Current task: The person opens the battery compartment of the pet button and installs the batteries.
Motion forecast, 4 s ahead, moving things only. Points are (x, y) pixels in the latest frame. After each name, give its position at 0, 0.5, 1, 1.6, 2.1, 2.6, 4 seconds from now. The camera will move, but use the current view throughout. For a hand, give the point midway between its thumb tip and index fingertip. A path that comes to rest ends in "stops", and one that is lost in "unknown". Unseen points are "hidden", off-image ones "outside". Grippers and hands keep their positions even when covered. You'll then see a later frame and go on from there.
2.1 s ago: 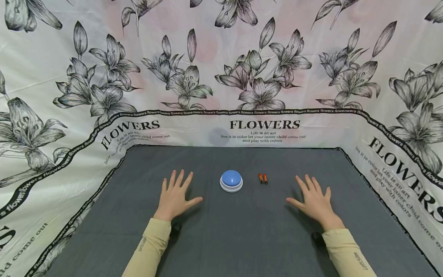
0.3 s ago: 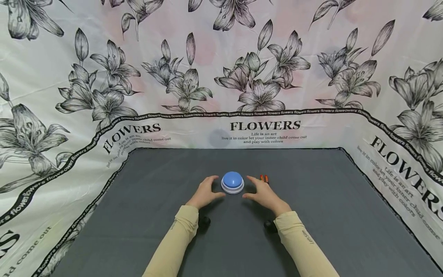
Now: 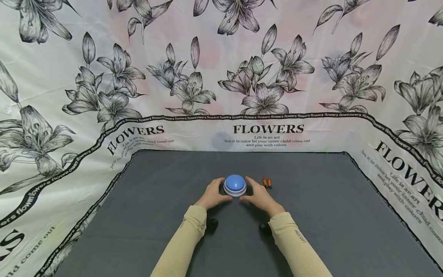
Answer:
right hand: (246, 187) (245, 187) (245, 187) (246, 182) (247, 177) (251, 172) (246, 189)

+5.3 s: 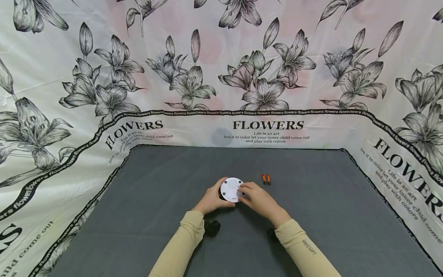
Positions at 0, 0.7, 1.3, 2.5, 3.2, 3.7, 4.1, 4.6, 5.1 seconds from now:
white battery cover: hidden hidden hidden (233, 194) (235, 192) (239, 192) (272, 186) (300, 186) (300, 188)
right hand: (242, 195) (239, 198) (240, 198) (238, 197) (239, 197) (245, 194) (276, 188) (303, 187) (305, 189)

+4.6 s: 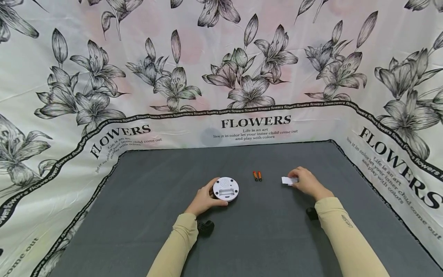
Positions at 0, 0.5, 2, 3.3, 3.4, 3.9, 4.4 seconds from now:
orange and black battery: (260, 176) (260, 176) (260, 176) (260, 175) (260, 175) (262, 176) (251, 170)
right hand: (293, 181) (295, 183) (264, 175) (263, 177) (263, 177) (268, 178) (257, 171)

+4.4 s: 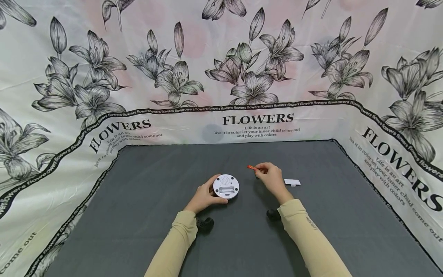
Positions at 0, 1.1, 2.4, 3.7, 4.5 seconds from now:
orange and black battery: (253, 168) (226, 189) stops
right hand: (259, 170) (233, 189) (237, 184) stops

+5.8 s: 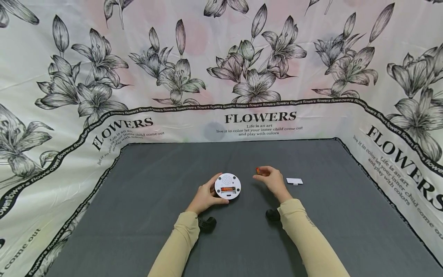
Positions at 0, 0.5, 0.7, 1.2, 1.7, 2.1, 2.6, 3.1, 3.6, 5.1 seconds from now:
orange and black battery: (258, 171) (259, 171) (259, 171) (257, 172) (248, 169) (234, 171) (227, 176) (233, 177) (230, 179) (224, 191)
right hand: (259, 172) (260, 175) (260, 175) (262, 175) (252, 172) (239, 173) (235, 176) (236, 172) (231, 179) (231, 181)

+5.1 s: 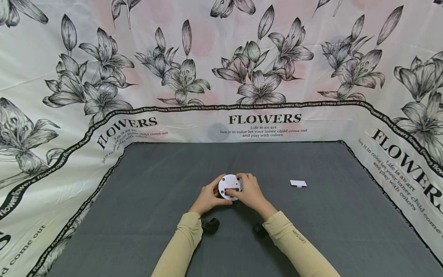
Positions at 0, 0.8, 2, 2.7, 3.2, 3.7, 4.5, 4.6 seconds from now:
white battery cover: (298, 183) (298, 183) (298, 183) (299, 183) (299, 183) (299, 184) (262, 184) (257, 184)
right hand: (235, 182) (234, 183) (255, 179) (303, 182) (302, 184) (301, 187) (266, 186) (261, 187)

